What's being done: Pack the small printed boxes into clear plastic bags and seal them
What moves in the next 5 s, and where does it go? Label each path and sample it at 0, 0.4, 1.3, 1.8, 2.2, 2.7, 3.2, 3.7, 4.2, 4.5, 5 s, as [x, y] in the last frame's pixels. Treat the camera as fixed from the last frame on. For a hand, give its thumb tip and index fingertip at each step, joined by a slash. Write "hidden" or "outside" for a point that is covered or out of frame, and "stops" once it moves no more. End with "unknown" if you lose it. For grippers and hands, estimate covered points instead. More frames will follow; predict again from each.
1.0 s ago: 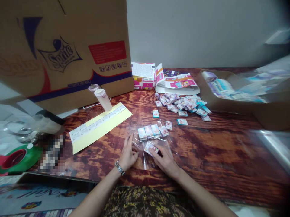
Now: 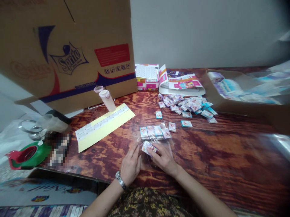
clear plastic bag: [153, 148] [154, 147] [150, 145] stops
stack of small lilac printed boxes: [148, 148] [147, 147] [139, 142] [137, 143] [135, 142] [136, 140] [134, 140] [135, 140] [134, 138] stops
left hand: [140, 156]/[142, 143] [138, 158]/[140, 145] [138, 154]/[135, 145] [138, 157]/[135, 147] [134, 156]/[131, 145] [138, 155]/[142, 147] [137, 152]/[140, 144] [138, 147]/[141, 143] [137, 145]/[140, 142] stops
right hand: [155, 155]/[148, 150] [153, 155]/[145, 150] [144, 149]/[139, 140] [139, 150]/[137, 141] [141, 150]/[137, 140] [144, 145]/[139, 139] [143, 141]/[140, 137] [143, 138]/[138, 133] stops

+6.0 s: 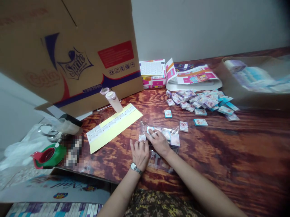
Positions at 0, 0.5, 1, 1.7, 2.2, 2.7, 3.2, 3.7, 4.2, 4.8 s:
stack of small lilac printed boxes: [142, 139] [142, 138] [142, 140] [143, 135] [142, 131] [144, 129] stops
left hand: [145, 146]/[147, 140] [144, 147]/[145, 141] [139, 150]/[140, 148] [139, 155]/[142, 158] [139, 157]/[141, 158] [170, 167]/[176, 164] [177, 148]/[181, 144] [177, 145]/[180, 139] [175, 145]/[177, 142] [169, 146]/[170, 147]
right hand: [149, 138]/[146, 134] [149, 143]/[144, 134] [146, 144]/[143, 137] [145, 141]/[143, 134] [144, 139]/[143, 130] [179, 159]/[184, 146] [186, 159]/[181, 154] [185, 159]/[181, 156] [186, 159]/[184, 159] [179, 165]/[175, 160]

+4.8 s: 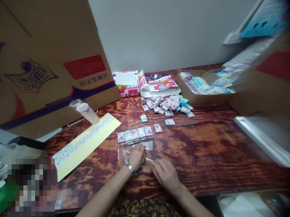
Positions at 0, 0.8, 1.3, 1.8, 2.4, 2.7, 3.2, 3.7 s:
clear plastic bag: [136, 150] [136, 151] [136, 151] [139, 151] [139, 151] [140, 153] [141, 155] [143, 165]
stack of small lilac printed boxes: [121, 137] [121, 137] [121, 137] [121, 137] [121, 137] [125, 135] [126, 137] [123, 148]
row of stacked small printed boxes: [138, 134] [138, 134] [138, 133] [138, 134] [139, 134] [141, 133] [142, 135] [141, 144]
left hand: [145, 150]/[147, 150] [136, 149]/[136, 145] [145, 145]/[150, 140] [151, 146]/[156, 142] [145, 161]/[149, 157] [126, 135]/[122, 127] [132, 140]/[131, 131] [123, 151]/[118, 139]
right hand: [153, 166]/[150, 162] [141, 170]/[136, 164] [140, 177]/[136, 166] [161, 156]/[158, 153] [163, 148]/[160, 143] [150, 131]/[150, 126] [148, 134]/[147, 127] [151, 139]/[150, 129]

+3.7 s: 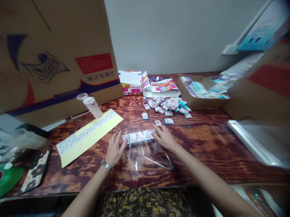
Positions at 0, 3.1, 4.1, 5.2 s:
clear plastic bag: [144, 154] [134, 152] hidden [130, 152]
stack of small lilac printed boxes: [126, 139] [116, 143] stops
row of stacked small printed boxes: [143, 137] [133, 139] stops
small teal printed box: [145, 116] [145, 116] [145, 116] [151, 114]
left hand: [126, 141]/[122, 131] [140, 168]/[143, 161] unknown
right hand: [153, 133]/[152, 124] [168, 119]/[164, 113] [183, 130]/[181, 123] [155, 116]/[150, 111]

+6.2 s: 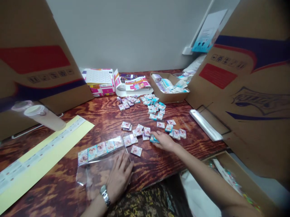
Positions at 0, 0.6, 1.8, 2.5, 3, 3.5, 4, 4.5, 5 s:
clear plastic bag: [103, 165] [103, 173] [103, 173] [100, 171] [107, 167] [106, 169] [107, 167] [107, 166] [105, 170]
small teal printed box: [155, 138] [150, 151] [132, 181] [122, 155] [122, 157] [122, 158] [122, 158] [122, 151] [120, 151]
small teal printed box: [155, 140] [149, 155] [130, 187] [122, 159] [123, 160] [123, 162] [123, 163] [124, 153] [121, 153]
left hand: [131, 171]/[134, 163] [127, 179]/[133, 170] [101, 177]/[108, 162] [112, 186]/[120, 173] [119, 177]/[124, 162] [114, 186]/[119, 171] [121, 171]/[120, 157] [123, 159]/[125, 150] [122, 160]/[123, 151]
right hand: [154, 144]/[150, 135] [156, 156]/[151, 147] [139, 192]/[131, 179] [125, 165]/[120, 155] [126, 190]/[123, 188] [126, 186]/[121, 182] [125, 186]/[122, 182] [124, 186]/[121, 182] [122, 191]/[119, 188]

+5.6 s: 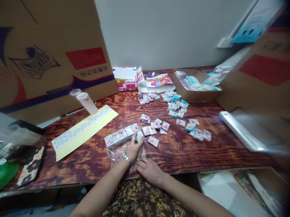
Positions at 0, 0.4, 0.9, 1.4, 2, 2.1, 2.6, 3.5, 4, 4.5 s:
small lilac printed box: [153, 141] [153, 141] [152, 134] [146, 133] [155, 136] [154, 140] [157, 141] [140, 163] [132, 147] [132, 143]
small lilac printed box: [146, 131] [146, 131] [146, 131] [145, 135] [155, 138] [154, 142] [156, 144] [139, 166] [132, 150] [132, 145]
left hand: [139, 144]/[143, 137] [142, 142]/[142, 136] [140, 143]/[141, 136] [139, 144]/[142, 137] [140, 144]/[142, 137] [140, 144]/[142, 137] [140, 143]/[142, 137] [129, 154]/[133, 142] [125, 155]/[129, 145] [131, 150]/[135, 143]
right hand: [139, 170]/[136, 167] [138, 173]/[136, 171] [149, 134]/[149, 128] [149, 136]/[144, 128] [156, 138]/[151, 129] [156, 144]/[151, 133] [162, 146]/[157, 138] [144, 171]/[136, 161] [134, 157]/[131, 147] [141, 163]/[138, 161]

